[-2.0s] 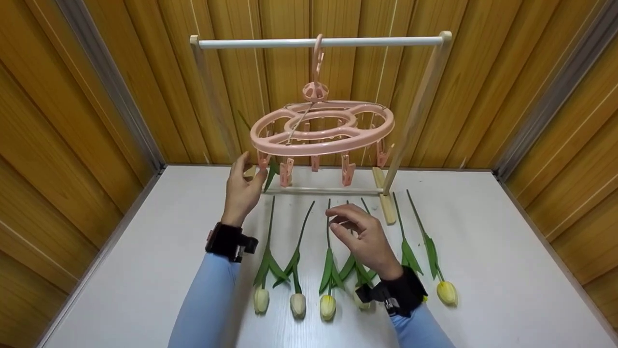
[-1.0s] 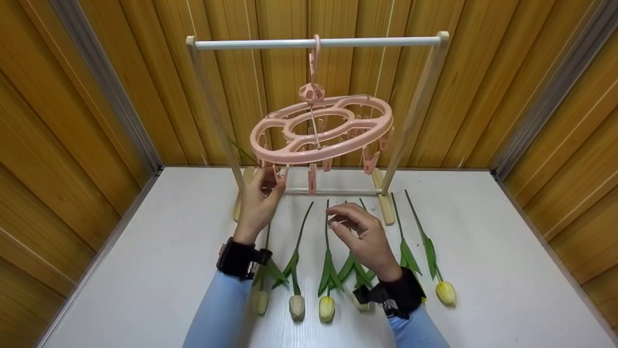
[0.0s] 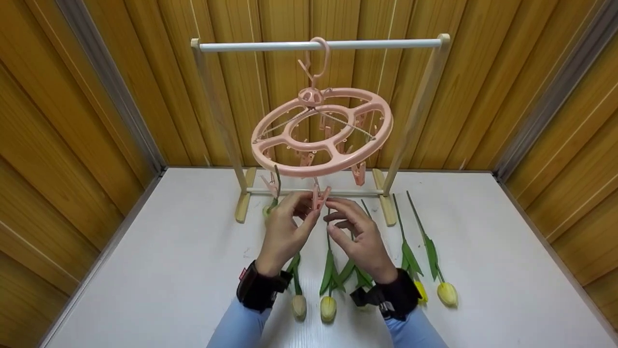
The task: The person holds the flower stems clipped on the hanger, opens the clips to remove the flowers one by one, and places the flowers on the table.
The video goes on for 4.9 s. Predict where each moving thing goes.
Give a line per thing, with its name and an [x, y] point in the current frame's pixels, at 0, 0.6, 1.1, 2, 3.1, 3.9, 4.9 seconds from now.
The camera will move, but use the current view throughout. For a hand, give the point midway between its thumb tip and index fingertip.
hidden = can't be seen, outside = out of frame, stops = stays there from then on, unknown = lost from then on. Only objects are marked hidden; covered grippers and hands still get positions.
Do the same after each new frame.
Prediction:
cream tulip with green stem: [276, 197] [276, 197] [283, 200] [283, 198] [285, 204] [294, 207] [304, 207]
left hand: [324, 205] [331, 208] [304, 215] [293, 198] [302, 208] [315, 217] [322, 217]
right hand: [332, 218] [332, 215] [337, 213] [341, 211] [355, 203] [351, 207] [336, 207]

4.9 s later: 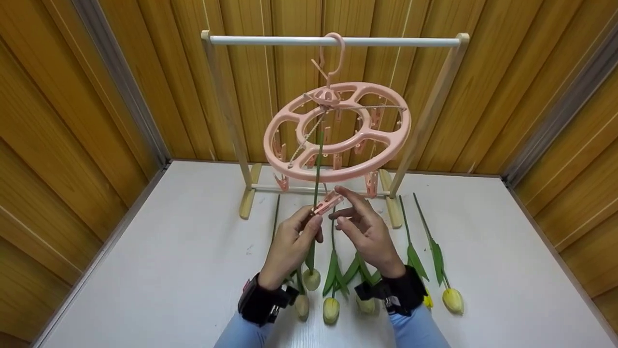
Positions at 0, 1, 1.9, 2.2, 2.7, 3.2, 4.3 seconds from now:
left hand: [329, 218] [327, 217] [319, 236] [320, 236] [319, 234] [318, 233] [315, 230]

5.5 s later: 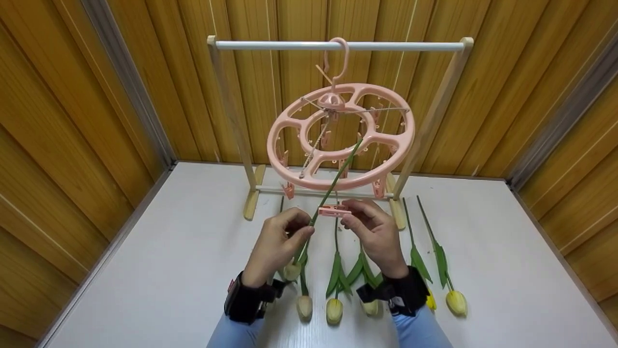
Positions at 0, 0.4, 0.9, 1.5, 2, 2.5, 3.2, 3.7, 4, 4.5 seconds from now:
cream tulip with green stem: [318, 212] [317, 212] [314, 210] [305, 207] [289, 203] [278, 201] [261, 197] [252, 197] [247, 197] [249, 202]
left hand: [319, 231] [319, 230] [316, 230] [308, 227] [294, 223] [284, 219] [269, 215] [261, 212] stops
right hand: [349, 214] [350, 214] [349, 213] [352, 212] [357, 209] [364, 206] [370, 205] [371, 209] [369, 211] [367, 214]

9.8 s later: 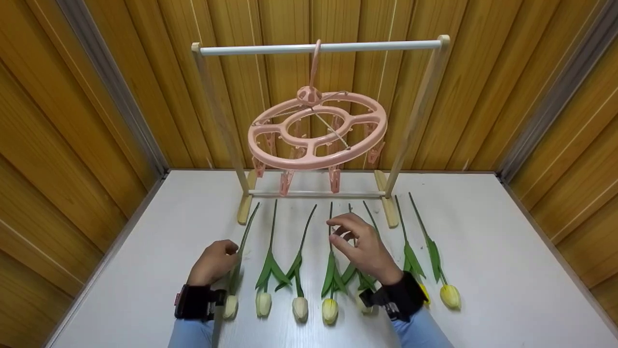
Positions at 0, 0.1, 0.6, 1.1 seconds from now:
left hand: [243, 258] [243, 257] [242, 247] [247, 234]
right hand: [333, 233] [333, 233] [338, 230] [354, 227]

